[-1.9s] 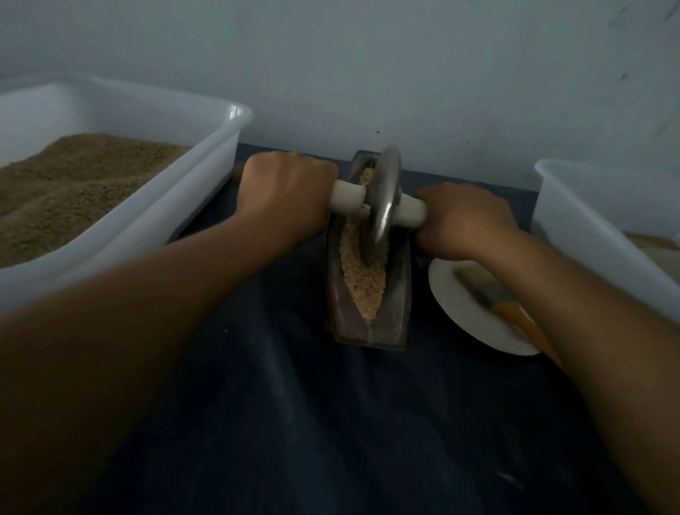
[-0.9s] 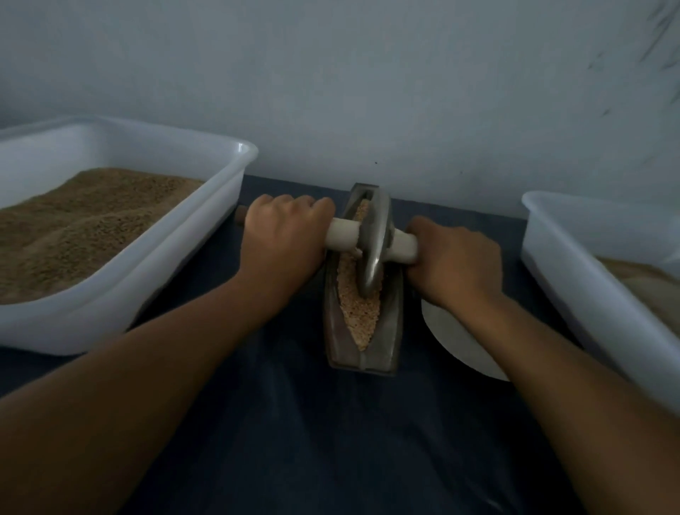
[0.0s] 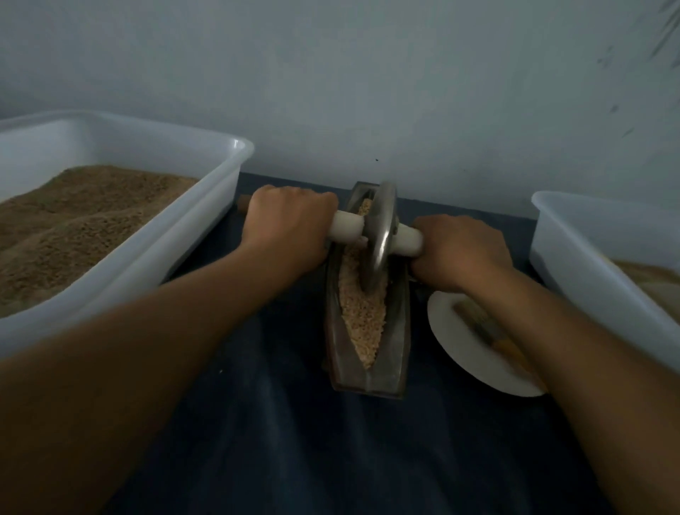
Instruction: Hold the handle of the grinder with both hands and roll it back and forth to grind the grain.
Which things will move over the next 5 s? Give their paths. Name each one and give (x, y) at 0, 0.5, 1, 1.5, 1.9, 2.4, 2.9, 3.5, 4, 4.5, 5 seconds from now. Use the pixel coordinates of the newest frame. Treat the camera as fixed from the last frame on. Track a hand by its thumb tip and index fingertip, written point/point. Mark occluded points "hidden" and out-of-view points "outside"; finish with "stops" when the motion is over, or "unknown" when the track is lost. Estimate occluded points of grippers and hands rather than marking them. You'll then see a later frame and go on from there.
metal grinding wheel with wooden handle: (379, 234) (380, 216) (378, 241) (376, 261) (381, 252) (381, 229) (381, 226) (381, 258) (375, 255) (377, 229) (378, 235)
left hand: (323, 234)/(319, 216) (319, 218)/(318, 203) (317, 234)/(313, 230) (307, 258)/(303, 248) (321, 252)/(315, 234) (319, 227)/(314, 213) (320, 230)/(315, 216) (317, 263)/(313, 241) (299, 255)/(302, 246) (325, 227)/(318, 215) (321, 225)/(315, 223)
right hand: (407, 258)/(417, 250) (402, 255)/(412, 243) (407, 261)/(410, 245) (416, 272)/(427, 264) (414, 269)/(425, 262) (407, 271)/(417, 260) (407, 264)/(417, 254) (418, 270)/(430, 269) (419, 265)/(427, 263) (405, 261)/(413, 255) (406, 257)/(416, 253)

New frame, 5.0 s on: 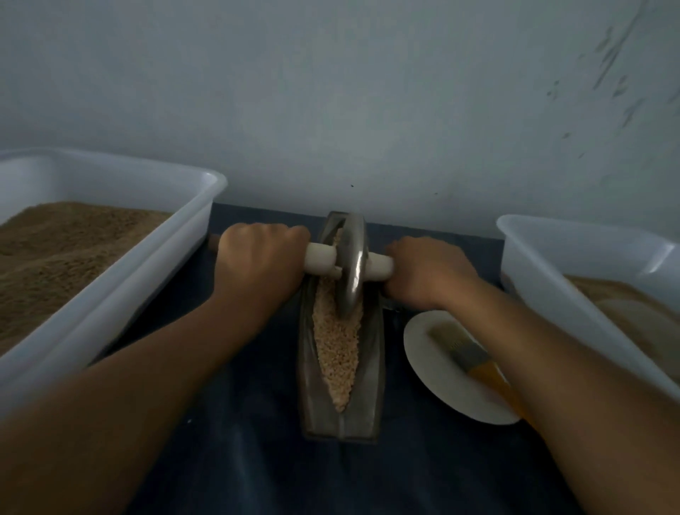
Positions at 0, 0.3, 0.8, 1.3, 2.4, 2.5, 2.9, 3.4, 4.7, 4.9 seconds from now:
metal grinding wheel with wooden handle: (352, 264) (351, 281) (347, 295) (352, 260) (353, 286) (352, 291) (354, 288) (353, 257) (346, 303) (350, 295)
left hand: (295, 257)/(289, 256) (293, 273)/(287, 271) (287, 277)/(279, 281) (302, 257)/(297, 243) (290, 271)/(284, 270) (287, 277)/(281, 278) (291, 284)/(286, 272) (300, 255)/(294, 242) (280, 313)/(274, 293) (286, 299)/(279, 283)
right hand: (381, 285)/(391, 280) (385, 293)/(393, 284) (388, 302)/(396, 291) (380, 286)/(388, 279) (391, 298)/(397, 290) (395, 302)/(401, 295) (395, 307)/(404, 298) (376, 289)/(379, 281) (390, 327)/(394, 297) (389, 311)/(392, 292)

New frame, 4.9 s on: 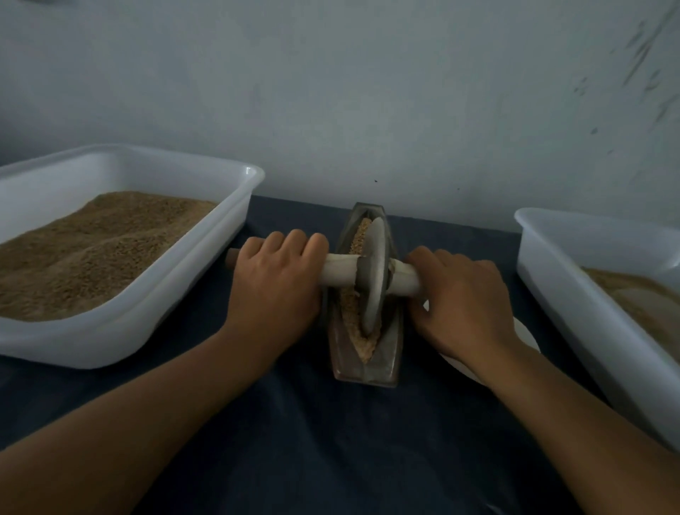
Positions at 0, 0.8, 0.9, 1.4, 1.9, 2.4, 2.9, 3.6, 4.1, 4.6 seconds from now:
metal grinding wheel with wooden handle: (373, 274) (376, 239) (374, 242) (370, 262) (374, 280) (374, 254) (373, 242) (373, 281) (374, 261) (377, 243)
left hand: (317, 276)/(312, 260) (329, 234)/(327, 223) (329, 235)/(326, 225) (322, 268)/(317, 251) (319, 288)/(314, 264) (327, 251)/(322, 238) (327, 239)/(322, 227) (324, 279)/(316, 258) (323, 258)/(320, 245) (329, 232)/(330, 222)
right hand: (408, 290)/(411, 273) (398, 258)/(401, 253) (400, 258)/(404, 254) (410, 282)/(416, 269) (413, 304)/(418, 281) (403, 272)/(409, 261) (407, 253)/(411, 248) (412, 305)/(420, 284) (410, 274)/(418, 267) (401, 269)/(410, 264)

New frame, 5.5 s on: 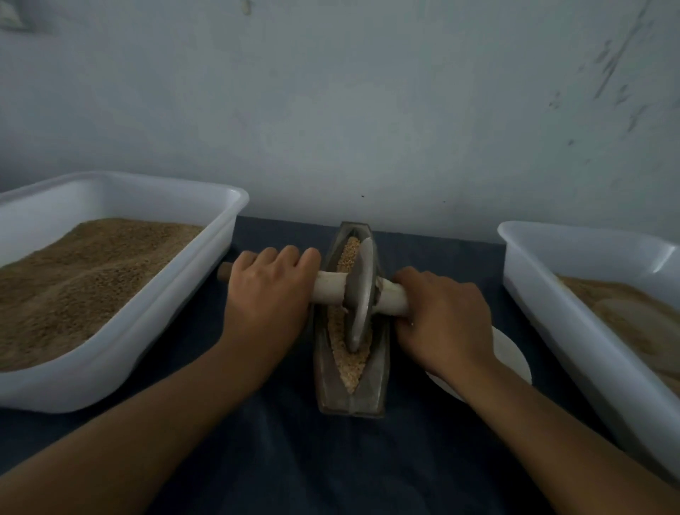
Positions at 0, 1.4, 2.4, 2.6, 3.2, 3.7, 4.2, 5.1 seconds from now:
metal grinding wheel with wooden handle: (360, 293) (357, 263) (362, 297) (362, 284) (361, 260) (360, 290) (365, 305) (360, 259)
left hand: (301, 298)/(303, 279) (312, 267)/(307, 255) (308, 294)/(305, 281) (312, 284)/(307, 269) (310, 267)/(308, 251) (308, 298)/(307, 277) (302, 316)/(303, 286) (314, 271)/(310, 254)
right hand: (394, 310)/(394, 290) (388, 279)/(398, 277) (399, 316)/(397, 290) (394, 298)/(402, 288) (383, 284)/(396, 279) (397, 304)/(402, 296) (401, 322)/(400, 284) (388, 284)/(399, 278)

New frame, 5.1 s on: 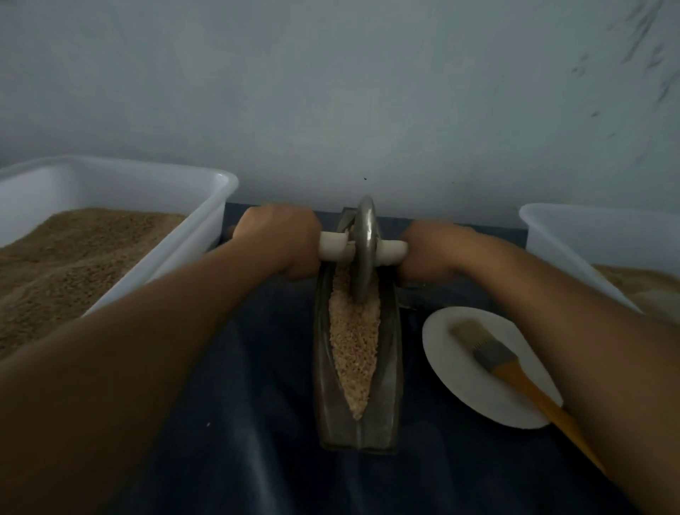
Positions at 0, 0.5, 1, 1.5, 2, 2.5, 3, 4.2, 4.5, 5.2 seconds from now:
metal grinding wheel with wooden handle: (364, 250) (365, 278) (364, 307) (360, 268) (364, 251) (359, 289) (363, 302) (361, 271) (359, 297) (367, 273)
left hand: (313, 264)/(308, 244) (312, 286)/(304, 272) (297, 313)/(295, 289) (306, 268)/(299, 258) (311, 267)/(304, 252) (296, 287)/(290, 288) (302, 299)/(291, 291) (305, 274)/(295, 270) (298, 297)/(291, 294) (312, 280)/(303, 261)
right hand: (396, 277)/(408, 269) (401, 295)/(410, 282) (409, 327)/(416, 292) (399, 279)/(415, 271) (394, 277)/(408, 271) (408, 300)/(413, 287) (410, 313)/(413, 292) (401, 283)/(405, 270) (416, 306)/(417, 294) (400, 283)/(408, 275)

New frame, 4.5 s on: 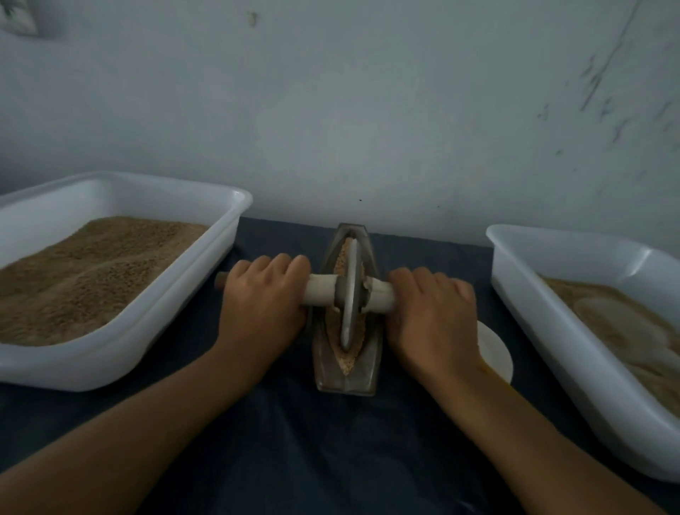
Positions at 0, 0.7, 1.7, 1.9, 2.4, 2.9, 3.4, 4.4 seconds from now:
metal grinding wheel with wooden handle: (350, 292) (358, 276) (358, 286) (358, 296) (358, 282) (360, 256) (357, 272) (356, 273)
left hand: (301, 291)/(296, 287) (311, 281)/(305, 265) (302, 288)/(301, 276) (302, 300)/(303, 283) (308, 286)/(307, 270) (308, 260)/(309, 244) (311, 267)/(308, 260) (309, 272)/(303, 261)
right hand: (395, 301)/(396, 291) (385, 286)/(391, 279) (387, 299)/(390, 286) (390, 325)/(394, 280) (388, 300)/(392, 287) (380, 284)/(392, 278) stops

